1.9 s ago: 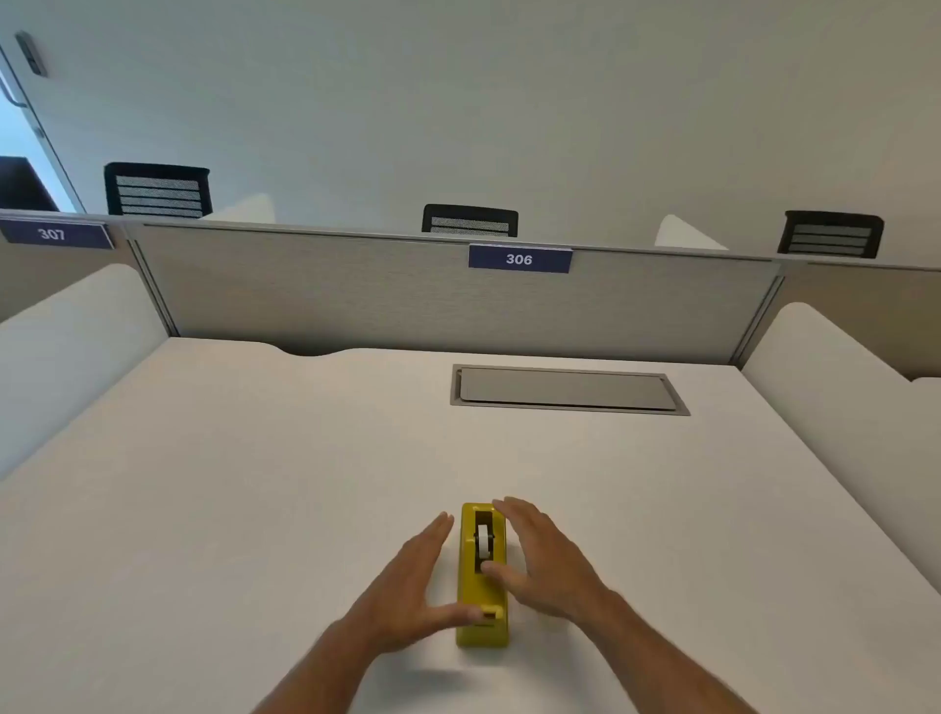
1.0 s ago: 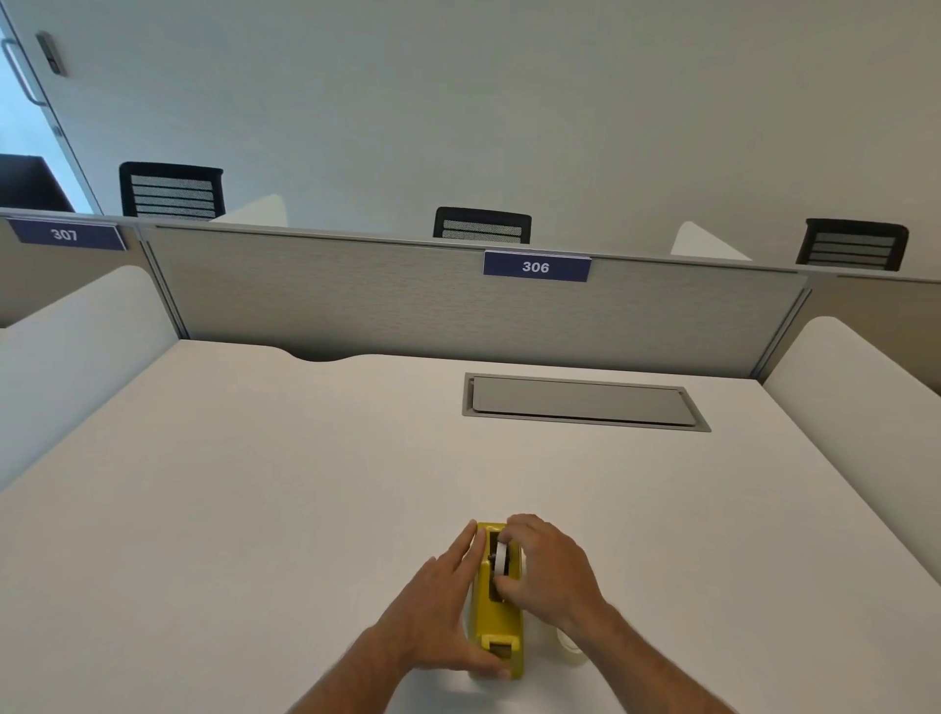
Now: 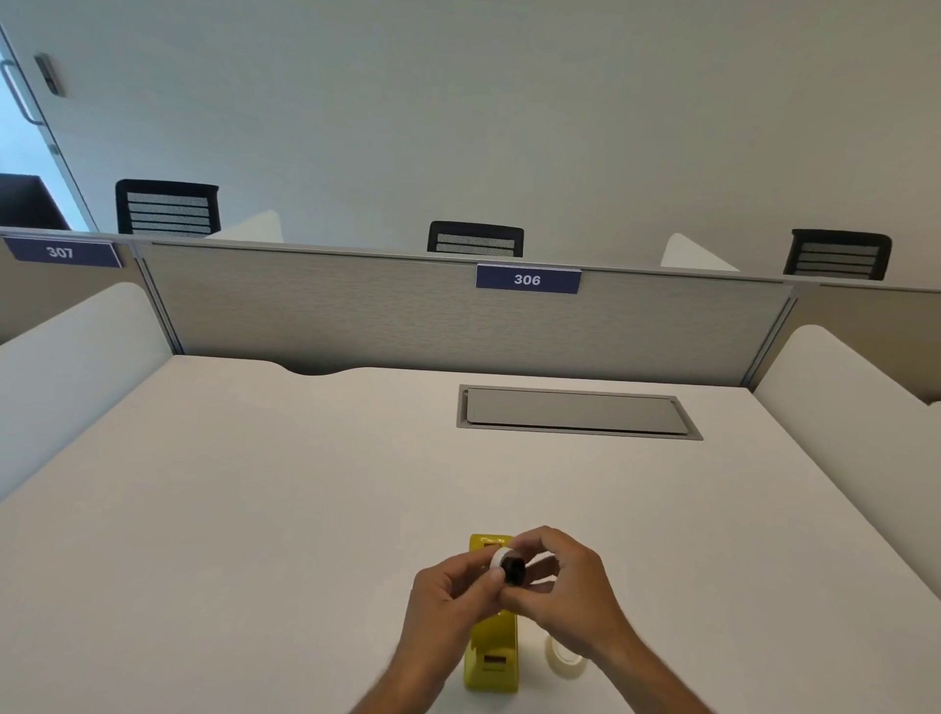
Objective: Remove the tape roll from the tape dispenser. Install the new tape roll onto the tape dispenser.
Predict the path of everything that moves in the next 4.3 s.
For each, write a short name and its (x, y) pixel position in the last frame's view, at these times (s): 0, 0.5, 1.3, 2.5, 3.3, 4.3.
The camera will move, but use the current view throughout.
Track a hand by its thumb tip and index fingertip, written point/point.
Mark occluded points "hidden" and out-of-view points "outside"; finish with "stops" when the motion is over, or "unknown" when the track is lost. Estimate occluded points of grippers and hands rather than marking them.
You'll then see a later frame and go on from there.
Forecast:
thin white used tape roll: (506, 564) (516, 571) (526, 567) (559, 596) hidden hidden
full cream-colored tape roll: (565, 657) (565, 657) (565, 657) (565, 657) (545, 581) (519, 580)
right hand: (498, 592)/(508, 555) (511, 588)/(514, 560) (521, 564)/(518, 547) (570, 590)/(568, 581) (537, 602)/(541, 564) (509, 602)/(509, 557)

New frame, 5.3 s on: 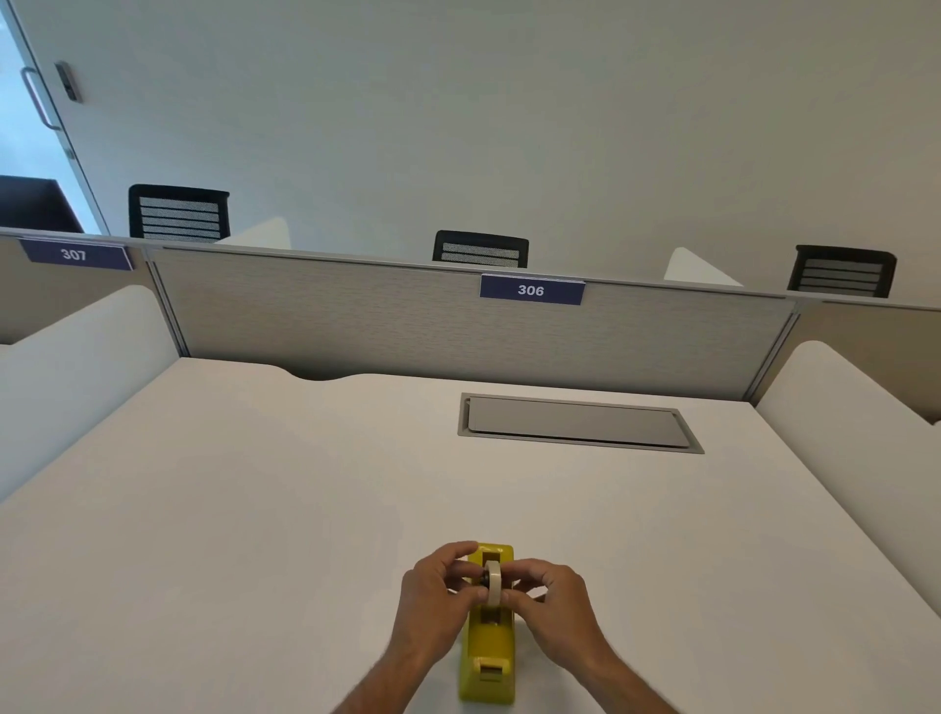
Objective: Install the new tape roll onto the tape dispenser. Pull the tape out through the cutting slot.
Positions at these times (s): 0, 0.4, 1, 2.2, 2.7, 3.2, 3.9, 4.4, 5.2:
left hand: (485, 595)/(480, 547) (489, 590)/(472, 539) (488, 583)/(474, 533) (488, 620)/(494, 561) (502, 602)/(495, 553) (507, 597)/(497, 561) (503, 605)/(493, 555) (502, 601)/(492, 561) (507, 609)/(492, 561)
right hand: (494, 591)/(492, 570) (493, 591)/(491, 570) (494, 586)/(494, 568) (489, 623)/(483, 560) (490, 600)/(483, 573) (493, 593)/(484, 574) (483, 603)/(479, 571) (487, 593)/(483, 573) (489, 596)/(480, 563)

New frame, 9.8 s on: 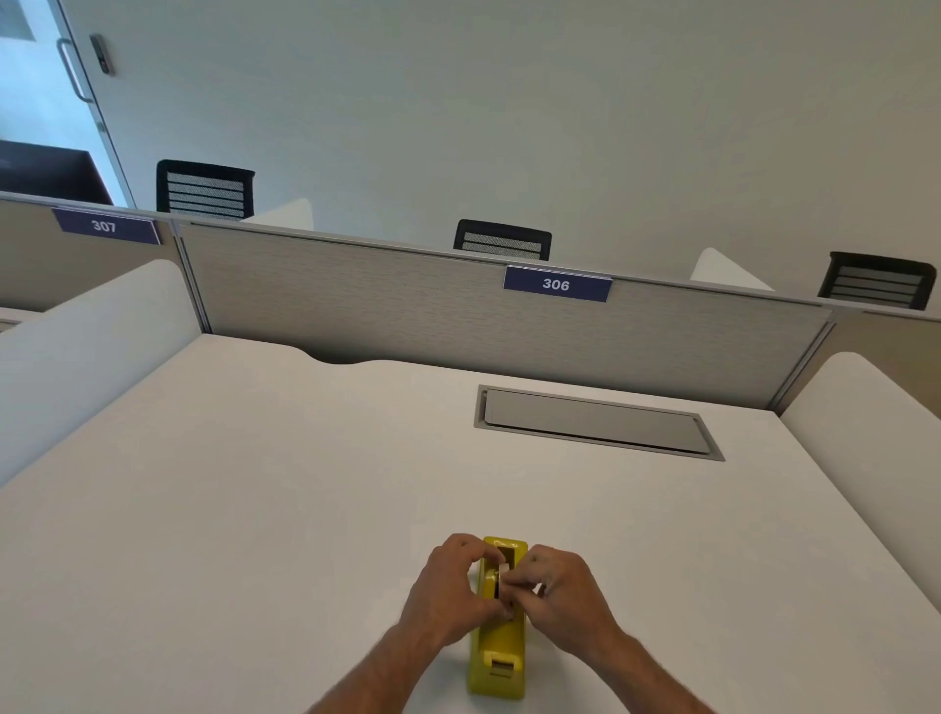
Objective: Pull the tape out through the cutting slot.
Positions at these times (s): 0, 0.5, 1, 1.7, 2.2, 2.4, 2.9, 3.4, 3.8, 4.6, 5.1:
left hand: (517, 611)/(503, 559) (515, 609)/(508, 555) (521, 603)/(508, 552) (501, 610)/(503, 545) (500, 619)/(497, 544) stops
right hand: (506, 589)/(498, 589) (507, 585)/(507, 587) (507, 592)/(505, 595) (504, 621)/(505, 622) (503, 636)/(502, 635) (502, 640)/(504, 639) (502, 676)/(503, 672) (498, 685)/(502, 671) (509, 681)/(497, 663) (503, 659)/(496, 665) (499, 667)/(495, 679)

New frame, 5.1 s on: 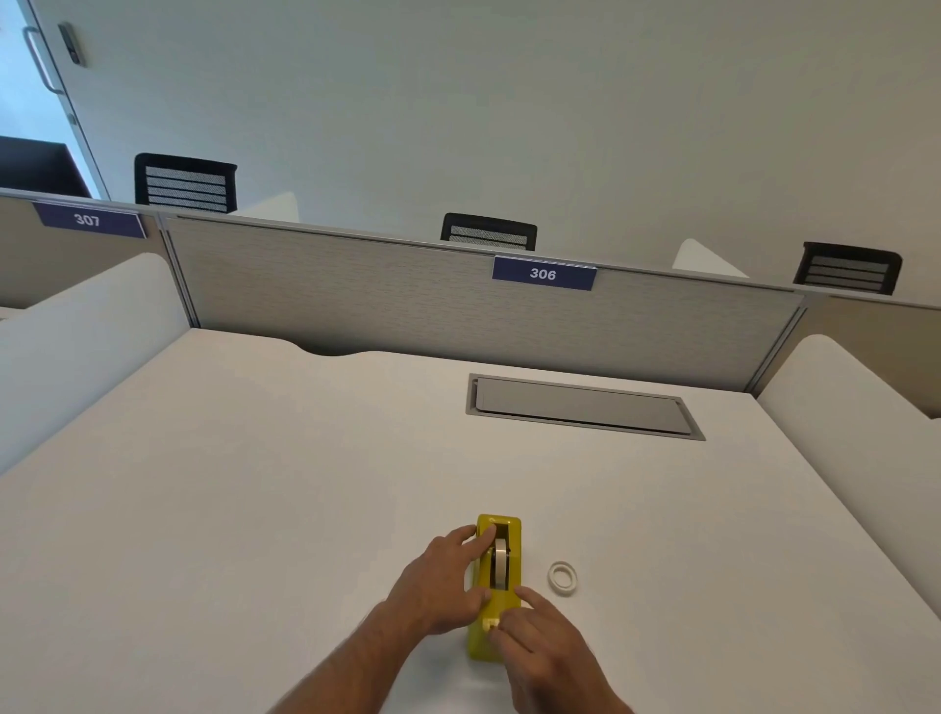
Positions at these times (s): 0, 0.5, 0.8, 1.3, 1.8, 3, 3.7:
left hand: (496, 592)/(489, 522) (496, 593)/(489, 522) (496, 593)/(489, 521) (492, 562)/(503, 533) (499, 556)/(501, 532) stops
right hand: (497, 630)/(493, 643) (498, 639)/(493, 642) (489, 642)/(492, 646) (503, 620)/(497, 629) (497, 629)/(498, 646) (499, 625)/(504, 637) (490, 666)/(496, 651)

